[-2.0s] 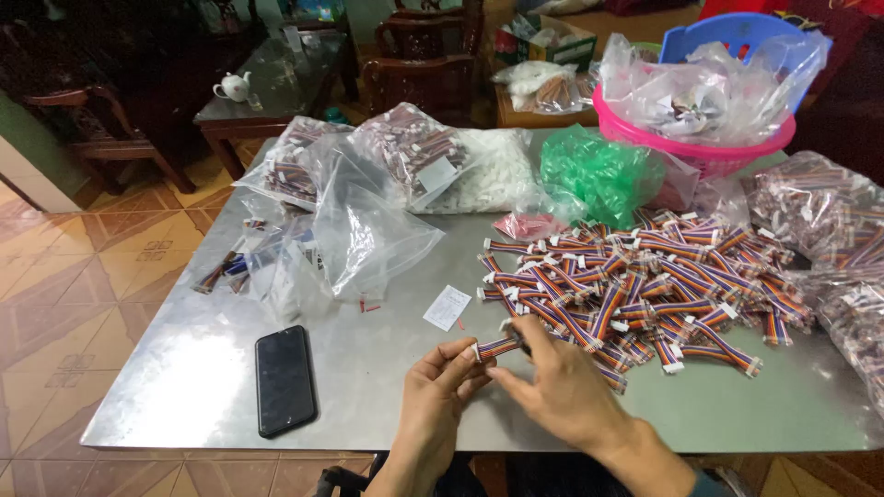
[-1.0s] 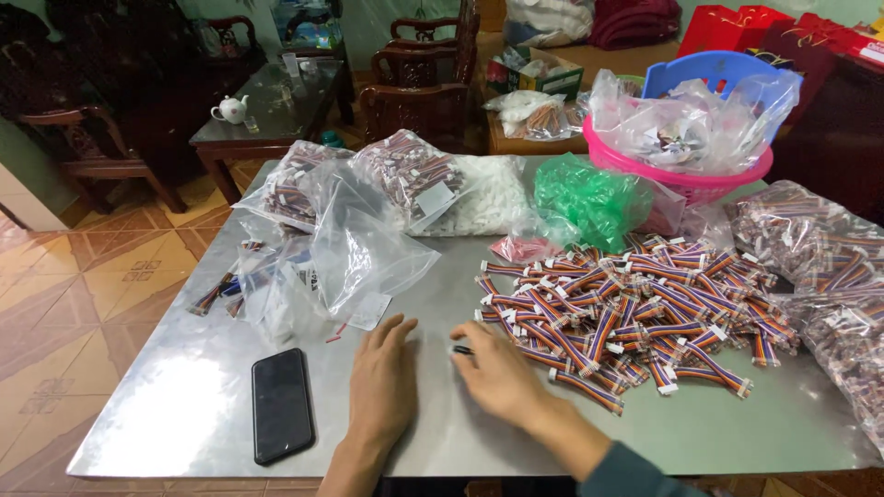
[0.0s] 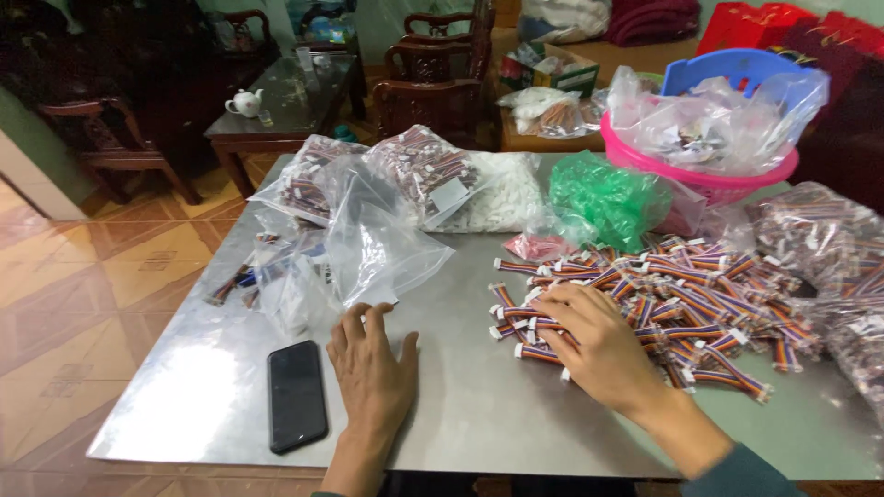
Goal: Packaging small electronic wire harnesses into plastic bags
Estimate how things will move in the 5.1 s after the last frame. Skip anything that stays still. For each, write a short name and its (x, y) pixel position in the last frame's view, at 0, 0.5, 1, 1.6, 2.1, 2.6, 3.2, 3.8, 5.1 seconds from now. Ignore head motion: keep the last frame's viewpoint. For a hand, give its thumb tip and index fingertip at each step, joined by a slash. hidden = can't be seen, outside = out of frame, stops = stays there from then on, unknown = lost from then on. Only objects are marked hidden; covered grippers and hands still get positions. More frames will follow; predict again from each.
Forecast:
clear plastic zip bag: (383, 248) (388, 237) (515, 337) (550, 392) (343, 247) (384, 272) stops
bundle of multicolored wire harnesses: hidden hidden hidden hidden hidden (534, 350) (534, 350) (534, 352) (477, 339)
left hand: (412, 340)/(390, 308) (337, 276)/(350, 236) (559, 459)/(489, 380) (443, 350)/(462, 341) (322, 212)/(303, 199) (548, 383)/(548, 361) (535, 384)/(539, 373) (531, 376)/(536, 369) (503, 336)/(502, 324)
right hand: (542, 331)/(534, 306) (578, 432)/(567, 417) (595, 312)/(592, 316) (678, 347)/(641, 344) (687, 415)/(664, 427) (640, 304)/(618, 271) (584, 301)/(565, 261) (612, 244)/(608, 252) (494, 375)/(494, 331)

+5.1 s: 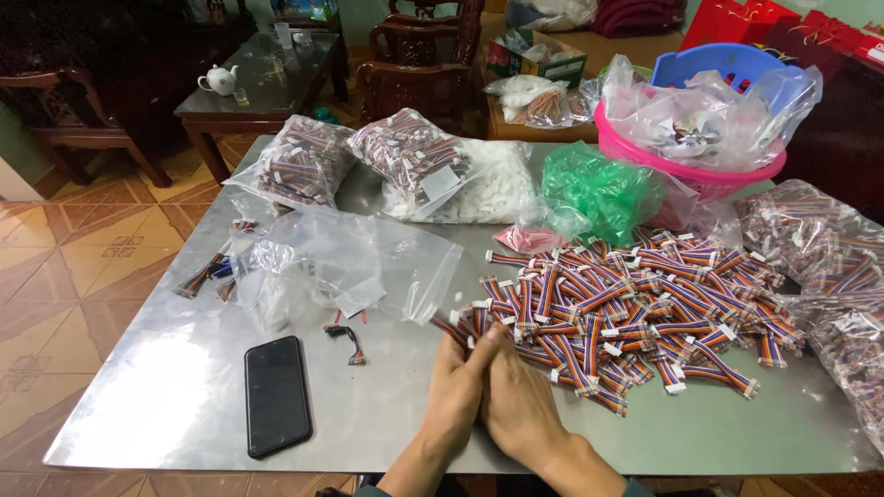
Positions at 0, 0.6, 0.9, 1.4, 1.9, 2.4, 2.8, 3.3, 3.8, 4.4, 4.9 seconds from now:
bundle of multicolored wire harnesses: (467, 331) (468, 346) (453, 329) (450, 332) (455, 332) (462, 330) (452, 323) (445, 328) (421, 322) (437, 327) (458, 334)
left hand: (499, 330)/(497, 317) (486, 357)/(478, 348) (489, 320)/(481, 320) (489, 328)/(471, 303) (491, 320)/(476, 347) (498, 321)/(486, 312) (467, 297)/(476, 318) (455, 298)/(476, 308) (423, 290)/(441, 317) (450, 296)/(457, 315) (488, 307)/(479, 307)
right hand: (487, 369)/(487, 324) (445, 387)/(465, 298) (519, 339)/(547, 286) (541, 323)/(559, 312) (531, 299)/(523, 281) (479, 319)/(475, 319) (467, 341)/(465, 317) (523, 340)/(521, 330) (544, 320)/(538, 311) (540, 332)/(542, 329) (494, 353)/(488, 343)

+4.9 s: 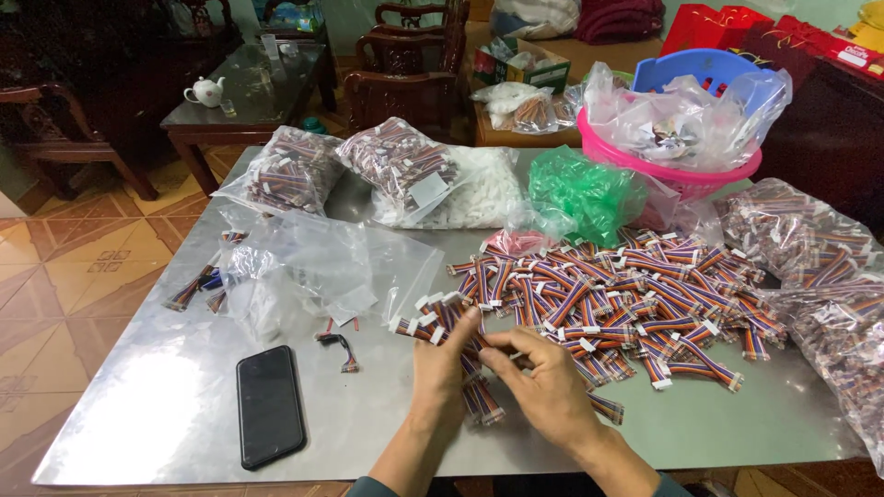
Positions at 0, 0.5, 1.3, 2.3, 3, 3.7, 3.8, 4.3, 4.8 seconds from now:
bundle of multicolored wire harnesses: (449, 338) (439, 335) (440, 320) (441, 318) (433, 315) (432, 310) (427, 312) stops
left hand: (477, 310)/(468, 310) (441, 299)/(455, 315) (470, 310)/(464, 322) (474, 308)/(474, 319) (467, 304)/(461, 294) (462, 303)/(463, 311) (461, 306)/(461, 311) (454, 307)/(438, 287) (450, 308)/(453, 309)
right hand: (484, 354)/(478, 345) (501, 384)/(510, 369) (526, 307)/(555, 267) (545, 269)/(545, 240) (487, 327)/(465, 296) (452, 282)/(441, 266) (455, 279)/(459, 256) (504, 268)/(520, 261) (537, 262)/(532, 256)

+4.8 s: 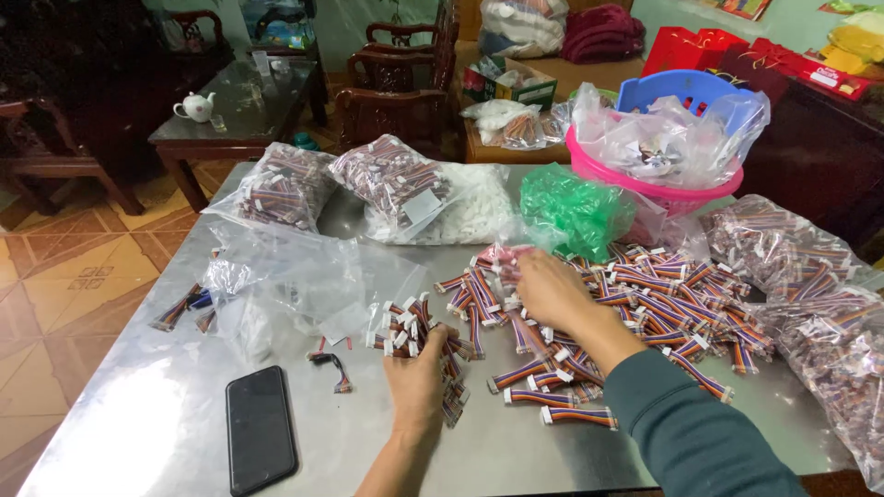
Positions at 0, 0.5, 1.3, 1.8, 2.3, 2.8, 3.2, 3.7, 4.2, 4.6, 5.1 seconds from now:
handful of multicolored wire harnesses: (508, 269) (501, 258) (489, 241) (468, 259) (502, 255) (479, 310) (475, 293) (470, 284) (445, 295) (489, 229) (454, 268)
right hand: (528, 280)/(523, 275) (429, 294)/(488, 287) (512, 278)/(508, 263) (484, 285)/(487, 279) (505, 276)/(523, 281) (445, 332)/(503, 306) (479, 316)/(493, 320) (460, 331)/(484, 271) (457, 317)/(472, 319) (480, 255)/(475, 266) (474, 284)/(481, 281)

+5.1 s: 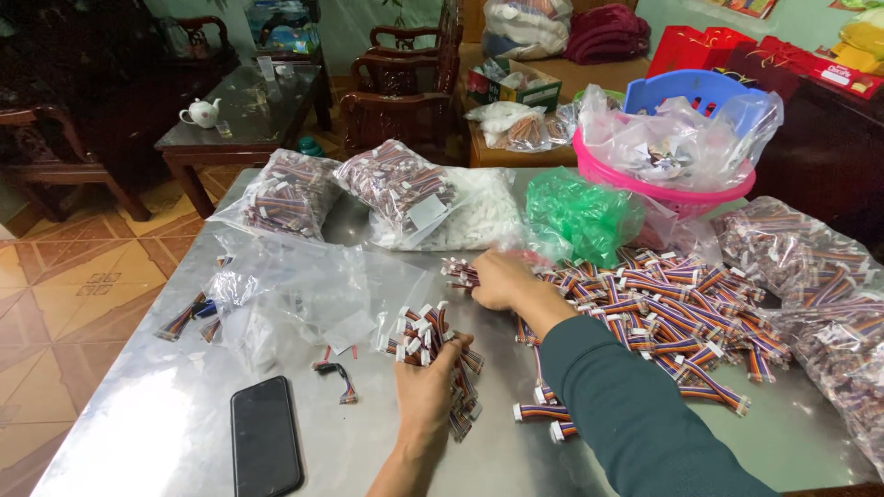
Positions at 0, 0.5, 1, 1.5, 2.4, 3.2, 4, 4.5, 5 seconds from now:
bundle of multicolored wire harnesses: (430, 344) (430, 343) (435, 337) (444, 342) (441, 340) (480, 357) (463, 366) (438, 347) (406, 338)
handful of multicolored wire harnesses: (461, 273) (520, 222) (460, 301) hidden hidden hidden hidden hidden hidden
left hand: (460, 340)/(462, 335) (460, 335)/(452, 327) (458, 324)/(462, 331) (482, 341)/(468, 315) (483, 340)/(459, 308) (502, 380)/(480, 327) (494, 365)/(479, 330) (454, 326)/(457, 320) (420, 319)/(426, 322)
right hand: (482, 290)/(489, 287) (500, 223)/(493, 224) (453, 319)/(460, 332) (488, 322)/(458, 297) (543, 399)/(533, 331) (471, 388)/(449, 278) (498, 377)/(456, 313) (529, 374)/(513, 328) (561, 412)/(567, 416)

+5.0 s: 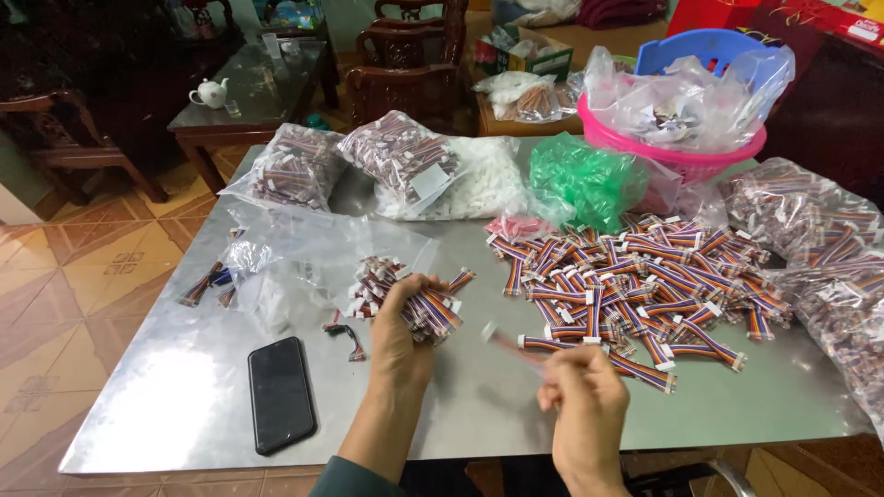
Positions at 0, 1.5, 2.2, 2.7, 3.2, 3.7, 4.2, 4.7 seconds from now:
clear plastic zip bag: (351, 255) (351, 255) (351, 255) (353, 254) (430, 258) (476, 269) (484, 261) (577, 363)
bundle of multicolored wire harnesses: (405, 297) (523, 358) (609, 372) (609, 375) (530, 335) (559, 341) (561, 329) (529, 322)
multicolored wire harness: (457, 282) (457, 282) (493, 283) (545, 300) stops
left hand: (418, 279)/(424, 282) (539, 373)/(519, 313) (529, 323)/(486, 280) (420, 289)/(396, 238) (480, 286)/(477, 285) (531, 350)/(569, 328) (510, 387)/(522, 350) (626, 466)/(584, 415)
right hand: (552, 364)/(558, 367) (489, 406)/(490, 335) (591, 342)/(584, 333) (577, 373)/(565, 345) (528, 367)/(498, 283) (532, 365)/(509, 319) (537, 323)/(527, 281) (509, 297)/(516, 297)

